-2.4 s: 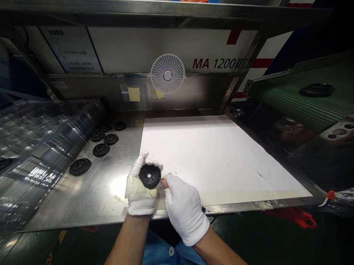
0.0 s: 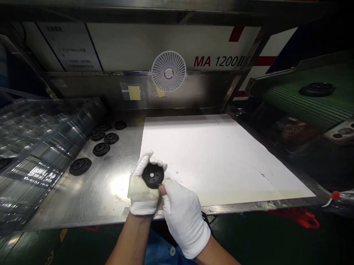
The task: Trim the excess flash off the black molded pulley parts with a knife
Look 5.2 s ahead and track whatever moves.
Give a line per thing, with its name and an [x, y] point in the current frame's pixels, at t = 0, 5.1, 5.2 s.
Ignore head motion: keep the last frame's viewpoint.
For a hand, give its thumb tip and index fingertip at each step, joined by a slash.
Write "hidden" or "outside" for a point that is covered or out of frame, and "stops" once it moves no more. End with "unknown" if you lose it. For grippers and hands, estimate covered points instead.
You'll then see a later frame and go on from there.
black molded pulley: [153, 175] hidden [98, 154]
slim cream utility knife: [180, 199] [171, 159] [168, 163]
right hand: [165, 187]/[164, 196] [161, 162]/[160, 163] [157, 163]/[157, 163]

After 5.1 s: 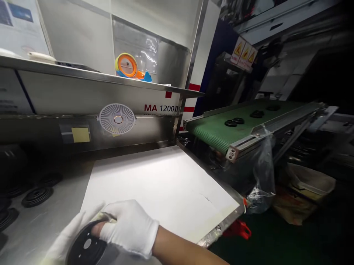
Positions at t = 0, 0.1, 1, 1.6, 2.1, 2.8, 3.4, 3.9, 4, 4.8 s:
black molded pulley: [87, 244] [86, 254] [73, 261] outside outside outside outside outside outside outside
slim cream utility knife: [113, 219] [109, 226] [130, 249] [129, 259] outside outside outside outside outside outside
right hand: [97, 230]/[97, 233] [91, 235]/[92, 234] [113, 250]/[112, 258] [105, 261]/[109, 261] outside outside outside outside outside outside

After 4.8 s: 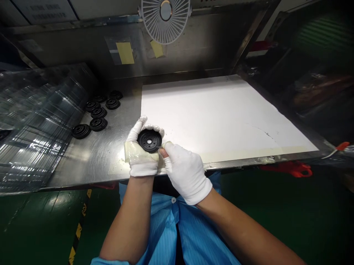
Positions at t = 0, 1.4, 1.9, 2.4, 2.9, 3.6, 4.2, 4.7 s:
black molded pulley: [150, 141] [151, 141] [151, 141] [151, 144] [151, 140] [160, 136] [201, 129] [202, 152]
slim cream utility knife: [177, 158] [177, 161] [178, 161] [180, 161] [186, 153] [199, 149] [272, 151] [244, 124]
left hand: [143, 122]/[144, 119] [145, 127]/[144, 118] [146, 125]/[145, 120] [145, 132]/[146, 123] [145, 128]/[147, 120] [154, 124]/[155, 116] [190, 112]/[190, 104] [192, 121]/[213, 126]
right hand: [162, 150]/[164, 153] [162, 154]/[164, 157] [162, 154]/[164, 158] [164, 155]/[166, 160] [174, 147]/[175, 153] [187, 143]/[184, 148] [262, 149]/[244, 142] [224, 124]/[218, 121]

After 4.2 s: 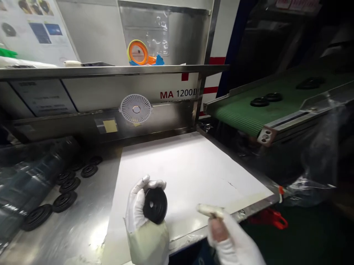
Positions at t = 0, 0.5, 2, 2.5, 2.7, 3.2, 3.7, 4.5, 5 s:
black molded pulley: [155, 205] [164, 228] [127, 239] [121, 247] [120, 250] [119, 254] [122, 254] stops
slim cream utility knife: [217, 215] [191, 191] [170, 212] [163, 222] [165, 220] [160, 223] [160, 221] [162, 221] [163, 221]
left hand: [145, 190]/[146, 181] [153, 192]/[172, 193] [119, 224]/[135, 208] [117, 218]/[135, 226] [115, 220]/[134, 230] [115, 221]/[133, 231] [118, 222]/[135, 237] [119, 222]/[140, 241] [119, 221]/[139, 243]
right hand: [206, 217]/[200, 205] [176, 193]/[175, 188] [155, 216]/[157, 210] [136, 234]/[142, 228] [136, 227]/[140, 235] [131, 233]/[134, 236] [130, 236]/[135, 244] [132, 235]/[139, 237] [133, 234]/[140, 237]

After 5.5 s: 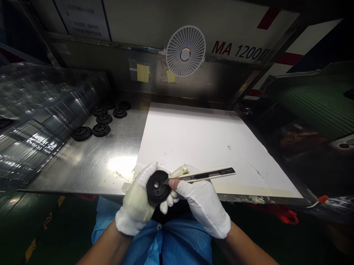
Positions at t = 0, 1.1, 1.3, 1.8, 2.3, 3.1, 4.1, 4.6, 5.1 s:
black molded pulley: [158, 186] [158, 185] [157, 186] [158, 181] [159, 182] [159, 187] hidden [94, 119] [94, 119]
black molded pulley: outside outside outside outside outside outside outside [244, 232] [174, 220]
slim cream utility knife: [201, 176] [202, 176] [200, 175] [212, 177] [207, 183] [202, 181] outside [331, 120] [207, 186]
left hand: [157, 162]/[175, 183] [156, 161]/[174, 180] [157, 162]/[174, 180] [168, 178]/[165, 168] [164, 179]/[165, 172] [171, 184]/[172, 178] [132, 129]/[128, 124] [196, 155]/[206, 152] [170, 156]/[168, 146]
right hand: [170, 179]/[172, 184] [170, 175]/[173, 185] [169, 177]/[171, 184] [190, 173]/[193, 173] [179, 182]/[184, 183] [181, 195]/[185, 195] outside unknown

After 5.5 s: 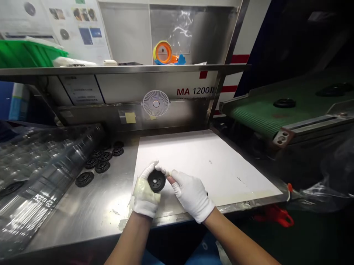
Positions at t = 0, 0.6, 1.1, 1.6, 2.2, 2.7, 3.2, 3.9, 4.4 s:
slim cream utility knife: [184, 183] [184, 186] [182, 191] [176, 197] [172, 201] [173, 200] [174, 200] [171, 204] [173, 204]
left hand: [157, 164]/[156, 161] [159, 166]/[158, 164] [158, 166]/[155, 165] [151, 166]/[150, 161] [150, 166]/[148, 164] [149, 167]/[149, 164] [148, 169]/[149, 166] stops
right hand: [169, 177]/[172, 181] [169, 180]/[173, 184] [168, 184]/[171, 188] [162, 188]/[165, 193] [161, 191]/[162, 197] [161, 192]/[162, 196] [163, 192]/[163, 197] [160, 195]/[161, 201] [161, 194]/[162, 200]

